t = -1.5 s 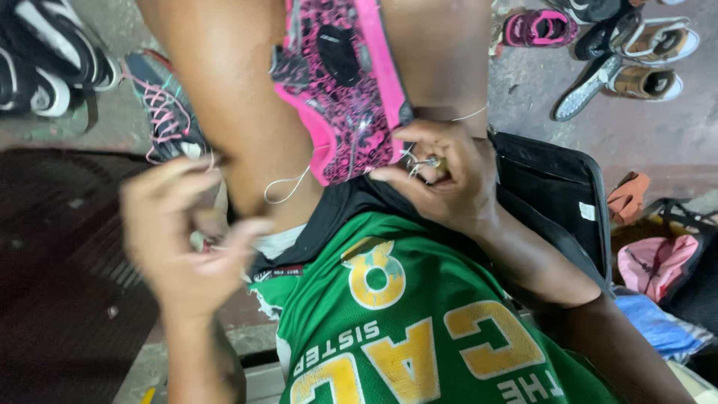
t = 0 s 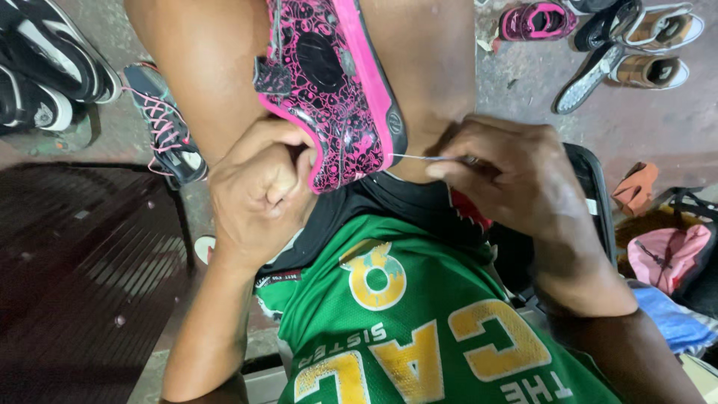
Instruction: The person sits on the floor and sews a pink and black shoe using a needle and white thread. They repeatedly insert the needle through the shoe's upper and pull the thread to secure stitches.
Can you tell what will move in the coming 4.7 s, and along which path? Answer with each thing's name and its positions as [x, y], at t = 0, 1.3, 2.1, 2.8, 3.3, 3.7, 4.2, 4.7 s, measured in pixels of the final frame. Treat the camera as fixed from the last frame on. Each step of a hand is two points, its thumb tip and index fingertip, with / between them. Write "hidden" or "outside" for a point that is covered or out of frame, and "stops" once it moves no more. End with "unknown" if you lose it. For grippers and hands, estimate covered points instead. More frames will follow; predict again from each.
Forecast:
pink and black patterned shoe: [331, 90] [322, 68] [324, 75] [321, 72] [311, 70] [331, 74] [293, 78] [332, 63]
sewing awl with yellow handle: [469, 162] hidden [422, 151] [390, 142] [426, 130] [454, 120] [470, 116] [412, 134]
white thread: [417, 158] hidden [213, 149] [213, 149] [213, 149] [278, 150] [290, 174] [398, 138]
left hand: [310, 158]/[279, 185] [316, 151]/[304, 154] [347, 158]/[302, 162] [354, 165]/[317, 98] [346, 163]/[310, 119] [278, 175]/[259, 164] [241, 175]/[263, 185] [325, 146]/[303, 156]
right hand: [432, 172]/[447, 160] [416, 93]/[415, 82] [442, 155]/[414, 134] [418, 151]/[404, 128] [379, 139]/[393, 136] [418, 131]/[430, 123] [430, 117]/[436, 117] [407, 142]/[420, 130]

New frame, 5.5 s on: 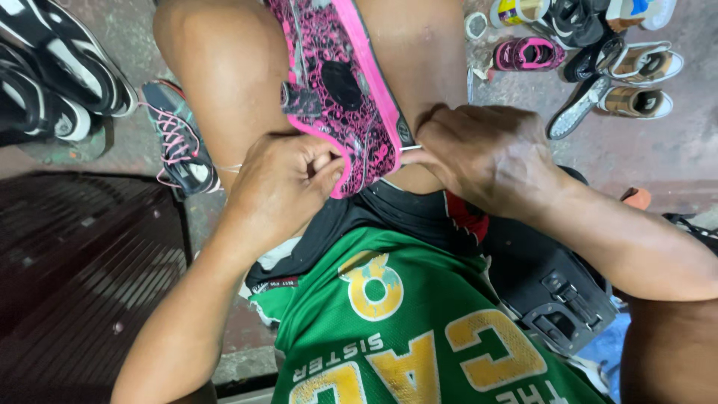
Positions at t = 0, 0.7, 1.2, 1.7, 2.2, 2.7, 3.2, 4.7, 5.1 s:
pink and black patterned shoe: [342, 95] [336, 90] [343, 59] [346, 57] [352, 61] [340, 65] [338, 68] [338, 102] [335, 98]
sewing awl with yellow handle: [413, 147] [431, 157] [473, 152] [480, 140] [470, 160] [460, 179] hidden [439, 176] [423, 167]
white thread: [228, 168] [410, 157] [436, 162] [415, 155] [411, 162] [402, 182] [402, 186] [299, 169] [316, 156]
left hand: [340, 166]/[322, 171] [314, 163]/[314, 157] [399, 175]/[401, 160] [389, 176]/[387, 154] [394, 168]/[397, 162] [406, 198]/[401, 119] [429, 204]/[381, 100] [301, 175]/[269, 206] [311, 167]/[309, 153]
right hand: [403, 162]/[429, 135] [425, 161]/[489, 142] [424, 182]/[488, 157] [437, 159]/[503, 150] [426, 215]/[450, 165] [431, 196]/[431, 176] [643, 61]/[641, 44] [400, 205]/[409, 121] [397, 180]/[405, 192]

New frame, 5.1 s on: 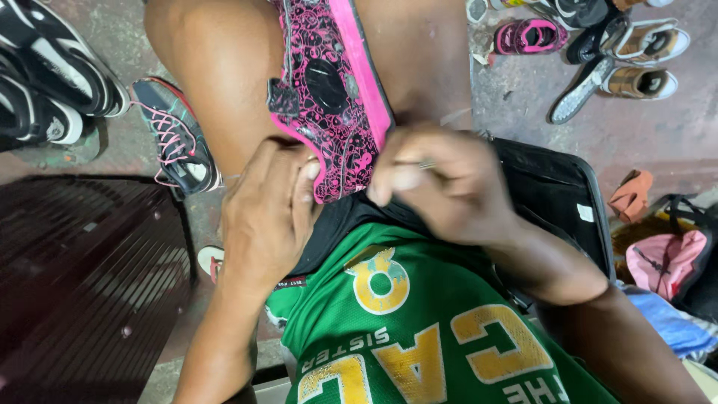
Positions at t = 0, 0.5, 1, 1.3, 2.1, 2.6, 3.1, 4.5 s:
pink and black patterned shoe: [331, 95] [318, 65] [332, 85] [332, 89] [326, 88] [319, 90] [350, 79] [336, 94]
sewing awl with yellow handle: [424, 165] [362, 154] [405, 157] [430, 158] [389, 145] [440, 124] [489, 103] [400, 138]
white thread: [314, 158] [447, 99] [433, 121] [433, 121] [433, 121] [433, 121] [259, 169] [225, 153]
left hand: [309, 167]/[306, 154] [320, 157]/[291, 176] [360, 165]/[315, 180] [358, 165]/[322, 174] [364, 175]/[323, 128] [363, 170]/[313, 154] [333, 202]/[300, 168] [333, 161]/[308, 179]
right hand: [398, 179]/[406, 191] [334, 142]/[362, 153] [463, 146]/[451, 128] [433, 157]/[409, 138] [412, 144]/[408, 138] [374, 133]/[382, 129] [452, 110]/[467, 108] [405, 147]/[417, 131]

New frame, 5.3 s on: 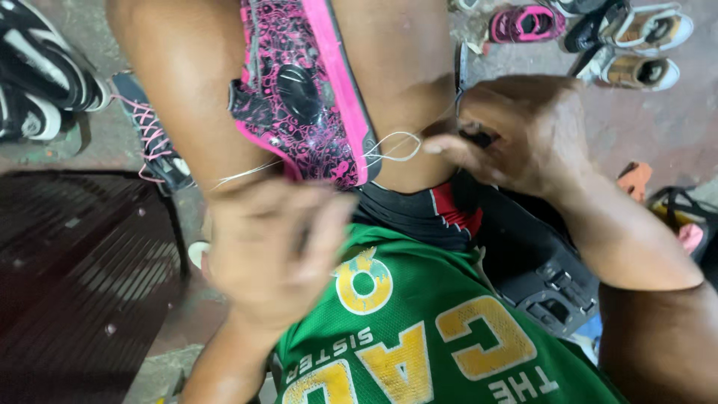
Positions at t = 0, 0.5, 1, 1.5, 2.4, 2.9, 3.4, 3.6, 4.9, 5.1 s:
pink and black patterned shoe: [305, 90] [303, 73] [295, 77] [287, 74] [306, 97] [301, 104] [300, 101] [292, 85] [286, 92] [295, 95]
sewing awl with yellow handle: [477, 132] [441, 170] hidden hidden [399, 163] [413, 162] [381, 158] [365, 157] [430, 163] [432, 162]
white thread: [395, 146] [382, 167] [385, 147] [383, 137] [259, 180] [388, 161] [402, 125] [409, 109] [428, 118] [428, 118]
left hand: [336, 188]/[317, 181] [351, 182]/[353, 137] [406, 202]/[348, 100] [411, 205]/[349, 91] [159, 209]/[140, 219] [279, 178]/[250, 213] [286, 178]/[275, 171] [291, 175]/[268, 179] [283, 218]/[220, 228] [328, 178]/[279, 185]
right hand: [434, 148]/[478, 126] [404, 188]/[407, 152] [453, 114]/[452, 96] [466, 156]/[445, 134] [349, 193]/[365, 127] [386, 192]/[386, 118] [385, 140]/[380, 149] [331, 154]/[357, 161] [392, 153]/[369, 134] [406, 155]/[381, 140]

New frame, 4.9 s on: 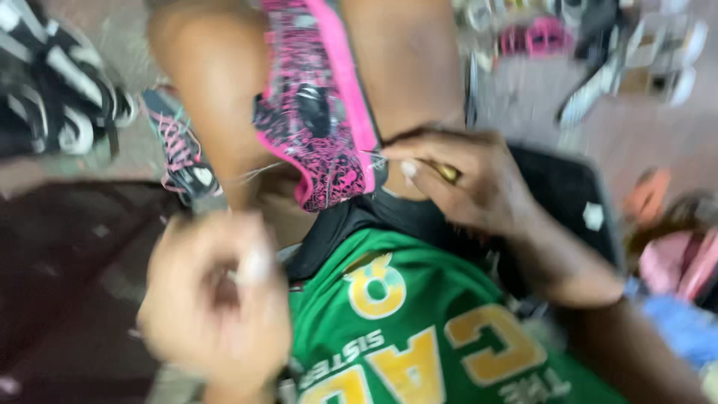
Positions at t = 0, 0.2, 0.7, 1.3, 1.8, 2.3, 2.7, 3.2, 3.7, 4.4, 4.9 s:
pink and black patterned shoe: [317, 107] [318, 109] [316, 103] [313, 97] [308, 89] [333, 122] [308, 92] [301, 95] [324, 81] [339, 100] [339, 86]
sewing awl with yellow handle: [443, 171] [445, 170] [407, 161] [376, 150] [405, 150] [433, 150] hidden hidden hidden [406, 136] [490, 104]
white thread: [258, 172] [258, 172] [258, 172] [258, 172] [258, 172] [291, 218] [251, 209] [200, 198] [280, 174] [403, 137] [410, 131]
left hand: [312, 217]/[256, 226] [348, 185]/[303, 191] [344, 181]/[298, 190] [340, 176]/[296, 193] [337, 169]/[289, 193] [306, 220]/[283, 212] [279, 152]/[296, 139] [306, 159]/[305, 151] [319, 166]/[311, 162] [337, 165]/[332, 170] [306, 167]/[298, 157]
right hand: [407, 161]/[386, 144] [420, 163]/[397, 149] [429, 162]/[398, 156] [406, 167]/[391, 146] [386, 154]/[397, 153] [402, 155]/[411, 151] [374, 150]/[359, 127] [343, 140]/[337, 116] [392, 151]/[394, 136] [402, 159]/[417, 126] [434, 127]/[494, 98]

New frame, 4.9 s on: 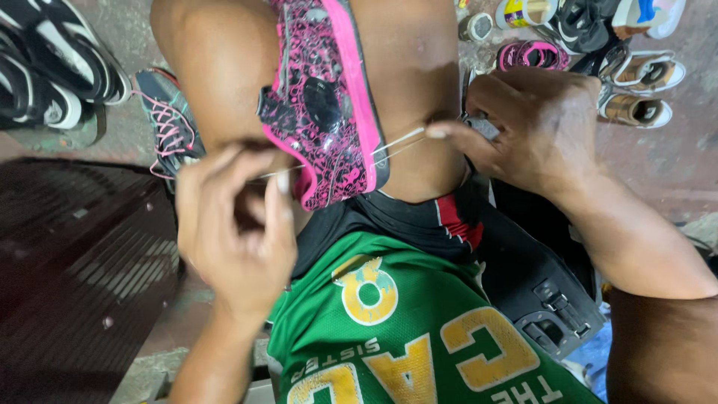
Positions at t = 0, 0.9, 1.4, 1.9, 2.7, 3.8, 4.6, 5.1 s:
pink and black patterned shoe: [325, 107] [325, 107] [328, 94] [320, 90] [319, 108] [322, 114] [309, 88] [326, 104]
sewing awl with yellow handle: [477, 123] [452, 174] [454, 175] [436, 171] [411, 166] [465, 155] [378, 158] hidden
white thread: [398, 143] [397, 172] [379, 185] [403, 150] [280, 184] [401, 167] [288, 173] [430, 151]
left hand: [293, 170]/[286, 159] [373, 182]/[366, 127] [399, 202]/[387, 111] [426, 212]/[365, 84] [237, 204]/[208, 244] [250, 181]/[244, 196] [280, 173]/[247, 190] [338, 178]/[319, 166]
right hand: [423, 140]/[481, 118] [415, 190]/[420, 169] [411, 189]/[417, 177] unknown

